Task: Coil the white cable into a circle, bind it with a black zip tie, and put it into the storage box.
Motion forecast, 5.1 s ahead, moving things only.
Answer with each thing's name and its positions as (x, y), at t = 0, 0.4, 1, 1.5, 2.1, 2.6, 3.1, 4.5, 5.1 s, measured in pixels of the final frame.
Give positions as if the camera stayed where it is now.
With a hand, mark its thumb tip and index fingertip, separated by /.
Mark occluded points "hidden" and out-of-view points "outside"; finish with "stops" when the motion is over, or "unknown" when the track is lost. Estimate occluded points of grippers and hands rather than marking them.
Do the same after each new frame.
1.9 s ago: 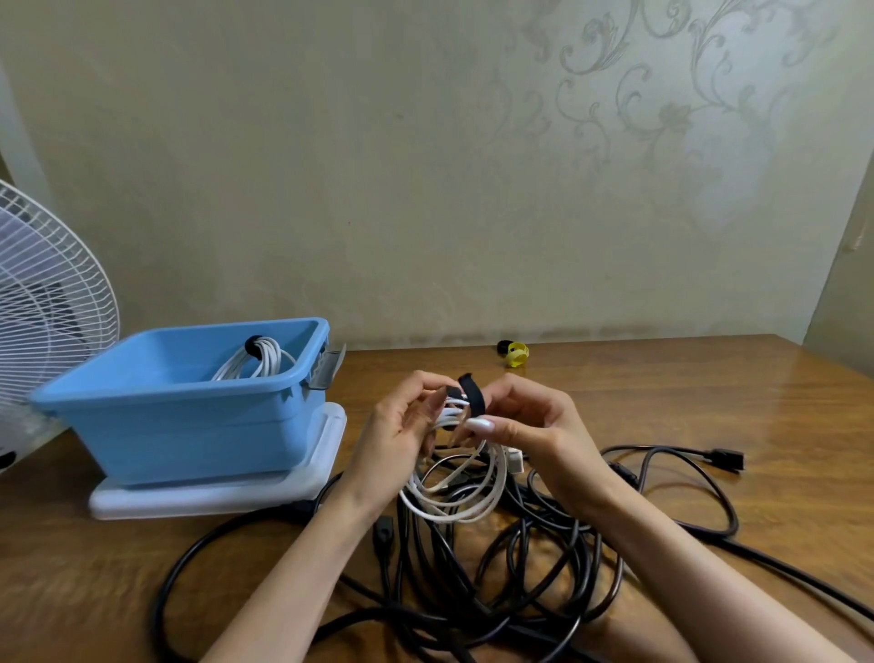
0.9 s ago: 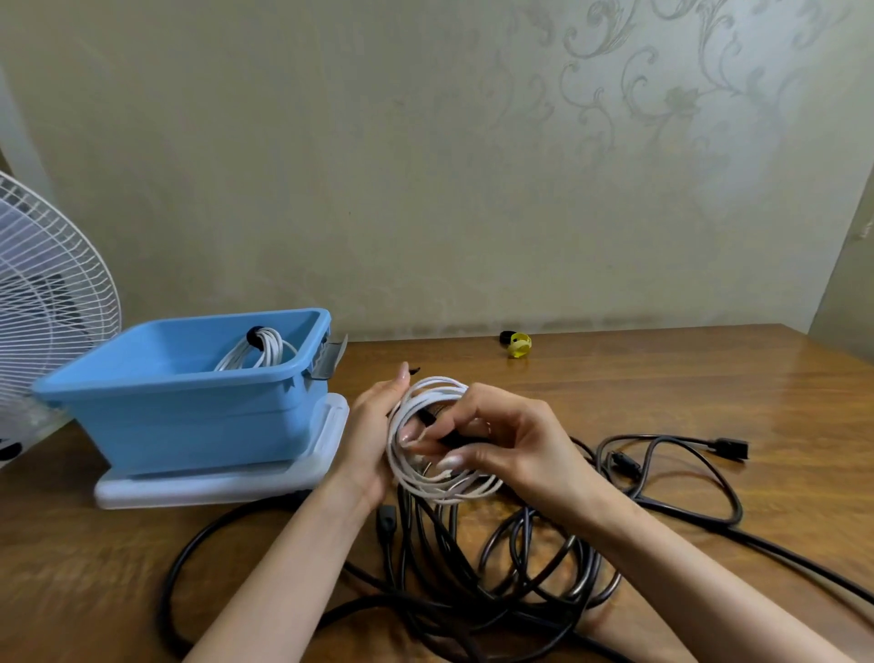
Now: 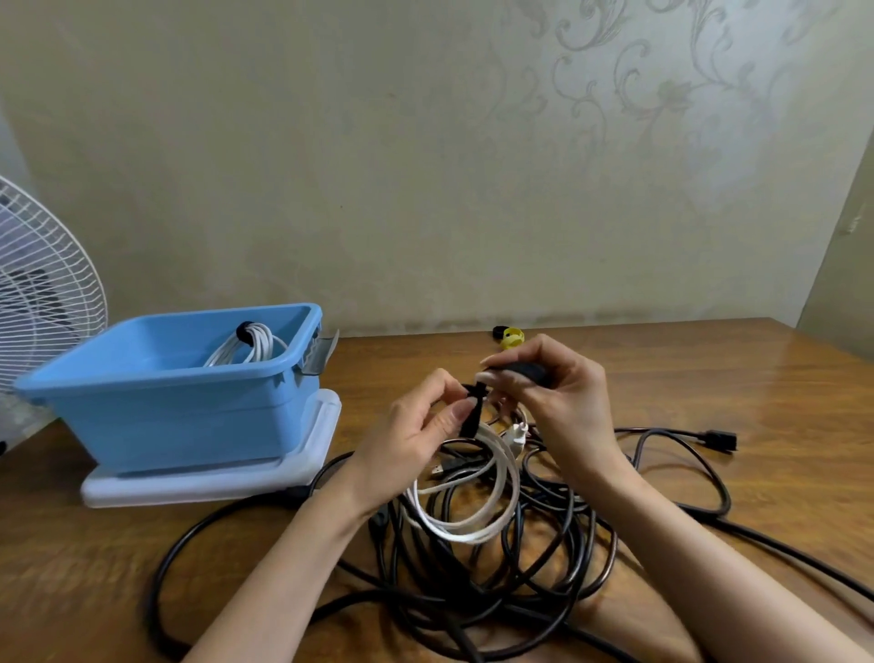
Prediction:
coiled white cable: (464, 485) (470, 491) (479, 500) (474, 497) (474, 492) (450, 483) (472, 488) (450, 481) (470, 470)
black cable tie strap: (481, 391) (494, 385) (500, 389) (498, 410) (477, 444) (448, 442) (492, 400) (457, 428) (479, 413)
left hand: (475, 403)/(471, 414) (501, 433)/(476, 438) (500, 436)/(489, 429) (493, 432)/(489, 423) (488, 413)/(482, 412) (452, 389)/(443, 402) (475, 410)/(472, 414) (450, 401)/(465, 403) (466, 411)/(477, 406)
right hand: (485, 378)/(490, 367) (497, 370)/(505, 366) (505, 362)/(515, 357) (490, 386)/(496, 379) (448, 463)/(438, 448) (475, 434)/(437, 422) (474, 389)/(489, 391) (474, 425)/(445, 422) (477, 392)/(491, 396)

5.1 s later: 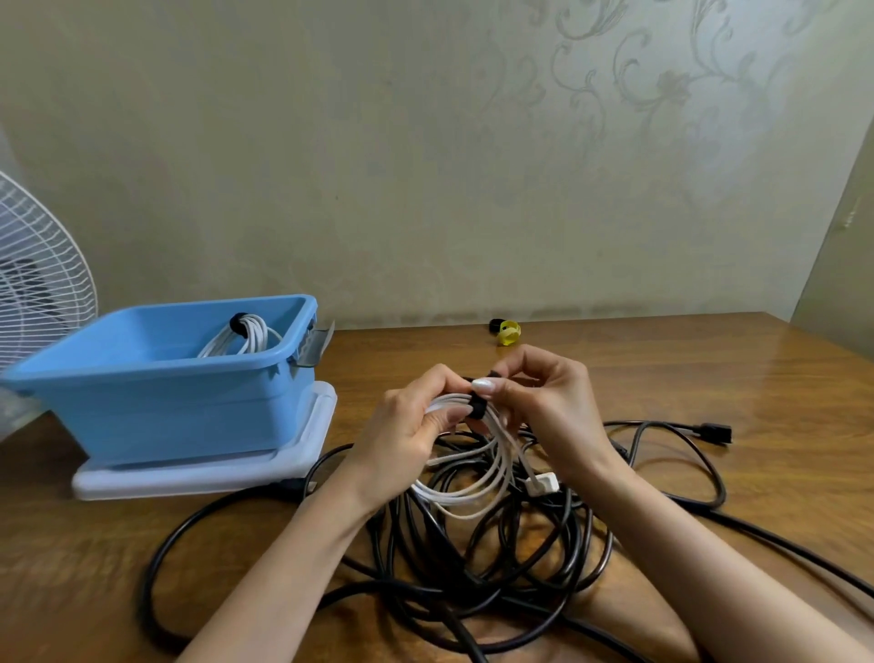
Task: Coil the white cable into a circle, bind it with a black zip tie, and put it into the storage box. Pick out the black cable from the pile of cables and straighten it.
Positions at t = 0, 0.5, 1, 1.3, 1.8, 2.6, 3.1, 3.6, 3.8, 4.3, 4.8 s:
coiled white cable: (467, 462) (461, 453) (460, 457) (463, 461) (466, 455) (218, 297) (192, 361) hidden hidden hidden hidden
black cable tie strap: (477, 405) (471, 402) (461, 394) (468, 393) (466, 386) (163, 239) hidden hidden hidden hidden hidden
long black USB cable: (544, 528) (544, 528) (544, 528) (544, 528) (544, 528) (544, 528) (544, 528) (544, 528) (529, 502) (544, 467) (474, 249)
left hand: (463, 402)/(474, 398) (451, 403)/(467, 389) (455, 392)/(446, 369) (449, 394)/(470, 374) (481, 396)/(473, 377) (187, 247)/(188, 264) (145, 380)/(144, 380) (184, 293)/(196, 307) (358, 367)/(361, 370) (426, 404)/(408, 429) (256, 187)/(276, 199)
right hand: (475, 384)/(489, 388) (465, 389)/(470, 378) (457, 382)/(453, 389) (457, 402)/(456, 404) (456, 399)/(459, 411) (265, 299)/(261, 265) (187, 350)/(222, 366) (379, 353)/(373, 356) (510, 430)/(502, 434) (574, 362)/(580, 380) (630, 164)/(653, 186)

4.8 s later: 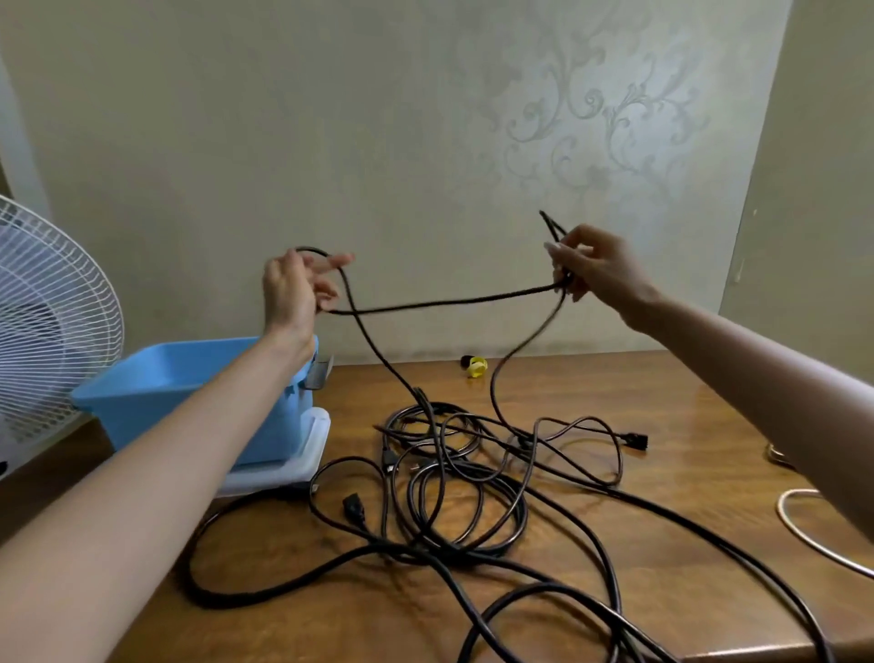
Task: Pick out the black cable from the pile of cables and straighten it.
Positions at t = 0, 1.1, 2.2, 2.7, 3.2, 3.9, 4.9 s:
long black USB cable: (444, 302) (466, 250) (501, 254) (482, 247) (404, 311) (509, 274) (465, 289)
left hand: (291, 256)/(307, 265) (335, 310)/(345, 323) (450, 181)/(467, 194) (346, 179)/(370, 260) (336, 127)/(362, 159) (461, 298)/(465, 284) (306, 304)/(313, 313)
right hand: (545, 247)/(559, 262) (585, 209)/(582, 228) (479, 295)/(471, 297) (567, 297)/(572, 340) (426, 374)/(436, 386) (526, 174)/(494, 196) (618, 273)/(627, 276)

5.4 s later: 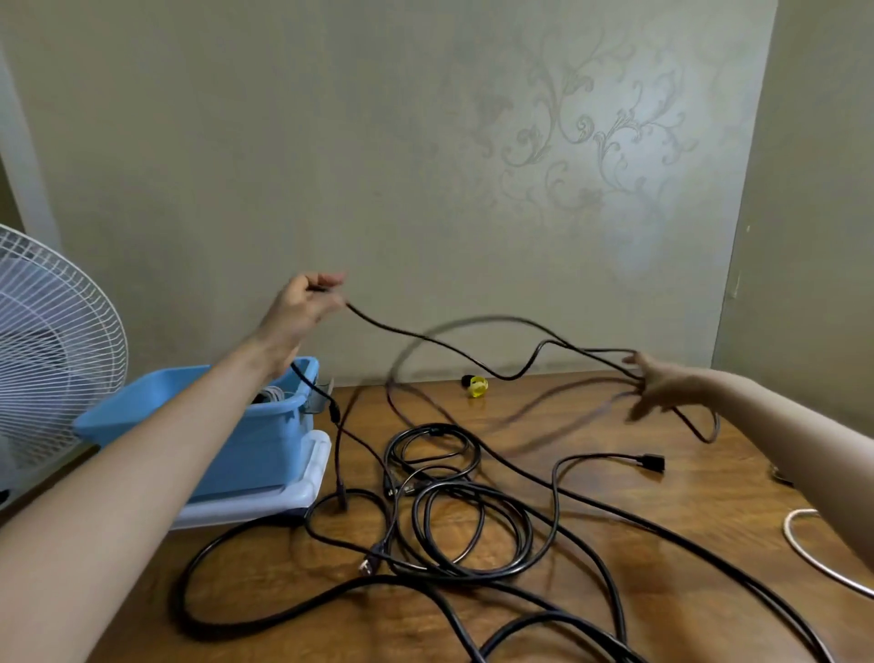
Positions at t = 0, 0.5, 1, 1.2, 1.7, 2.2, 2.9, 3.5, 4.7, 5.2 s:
long black USB cable: (492, 369) (528, 398) (560, 405) (545, 411) (480, 433) (466, 417) (441, 417) (481, 382) (450, 358) (469, 366)
left hand: (356, 295)/(346, 289) (453, 276)/(457, 276) (374, 322)/(364, 350) (390, 323)/(415, 311) (395, 297)/(415, 279) (411, 369)/(427, 386) (375, 316)/(400, 327) (387, 308)/(401, 336) (364, 279)/(386, 288) (419, 292)/(433, 315)
right hand: (621, 433)/(622, 370) (453, 317)/(454, 304) (592, 291)/(585, 300) (568, 347)/(523, 332) (461, 330)/(442, 313) (481, 286)/(477, 309) (438, 450)/(431, 422) (526, 373)/(537, 383) (500, 323)/(489, 314) (479, 312)/(472, 282)

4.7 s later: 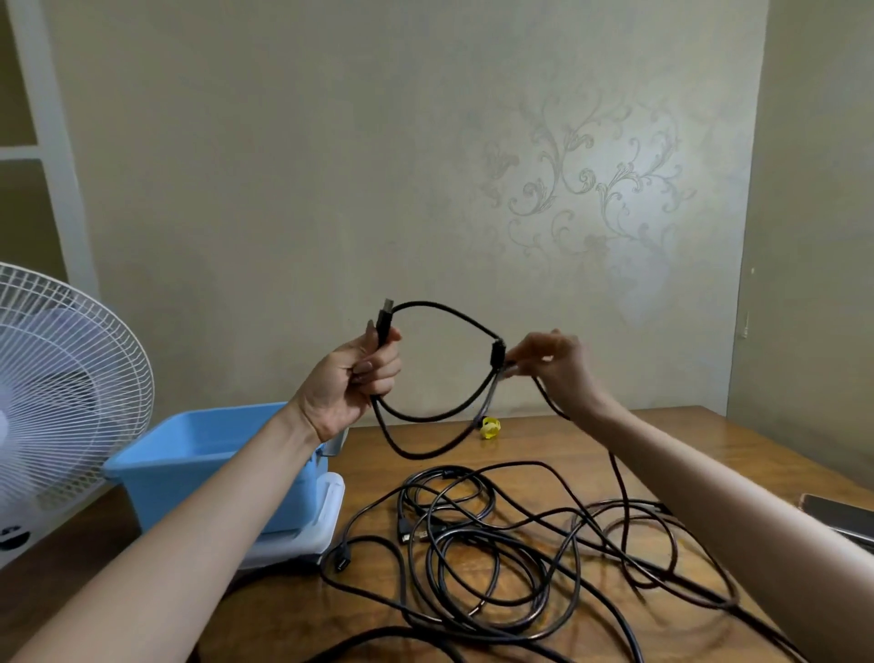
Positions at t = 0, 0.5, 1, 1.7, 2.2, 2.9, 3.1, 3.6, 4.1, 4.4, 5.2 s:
long black USB cable: (464, 403) (482, 412) (504, 420) (463, 388) (422, 398) (441, 422) (449, 425) (492, 412) (489, 396) (457, 356) (402, 413)
left hand: (382, 328)/(404, 338) (434, 341)/(448, 362) (451, 359)/(451, 393) (395, 326)/(408, 349) (356, 329)/(367, 353) (407, 331)/(399, 363) (417, 342)/(419, 377) (479, 363)/(491, 347) (469, 326)/(454, 360) (394, 300)/(404, 329) (353, 341)/(349, 371)
right hand: (511, 368)/(501, 360) (491, 359)/(484, 330) (507, 368)/(495, 331) (481, 460)/(458, 460) (533, 415)/(537, 440) (496, 369)/(492, 373) (502, 367)/(493, 374) (515, 368)/(498, 332) (512, 340)/(489, 333) (485, 433)/(450, 439) (576, 443)/(587, 454)

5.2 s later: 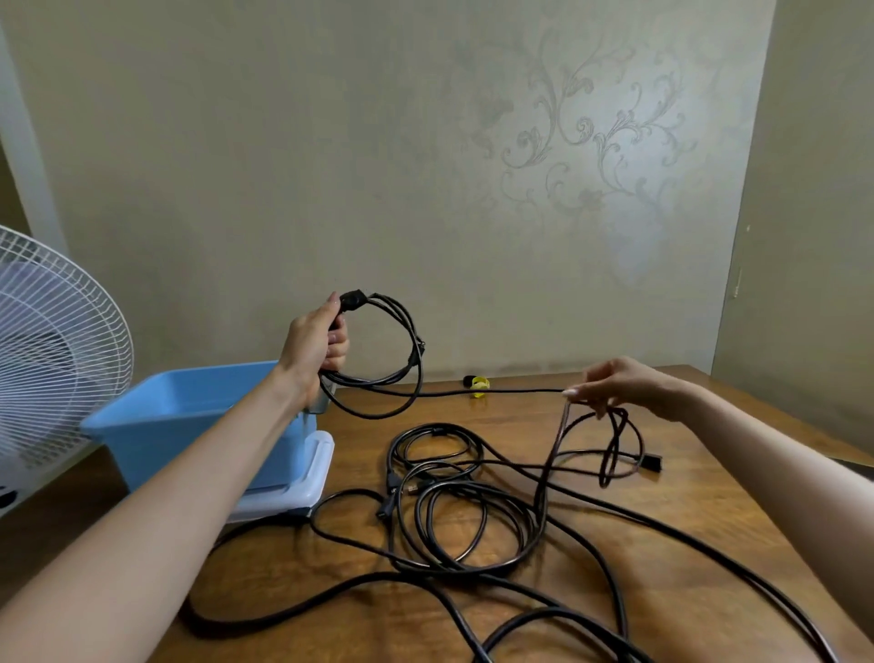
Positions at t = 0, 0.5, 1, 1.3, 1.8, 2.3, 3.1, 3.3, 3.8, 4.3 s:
long black USB cable: (389, 369) (427, 388) (462, 407) (447, 383) (416, 395) (382, 382) (427, 410) (440, 407) (466, 333) (457, 407)
left hand: (337, 295)/(332, 326) (410, 309)/(406, 338) (444, 299)/(441, 350) (421, 308)/(442, 335) (422, 306)/(440, 338) (334, 303)/(335, 325) (446, 334)/(455, 383) (464, 339)/(455, 376) (428, 315)/(446, 323) (472, 329)/(461, 330)
right hand: (565, 398)/(575, 409) (514, 354)/(518, 364) (449, 342)/(448, 343) (483, 309)/(486, 313) (420, 380)/(426, 372) (544, 373)/(552, 380) (473, 396)/(467, 305) (443, 394)/(419, 335) (514, 277)/(511, 314) (456, 349)/(470, 374)

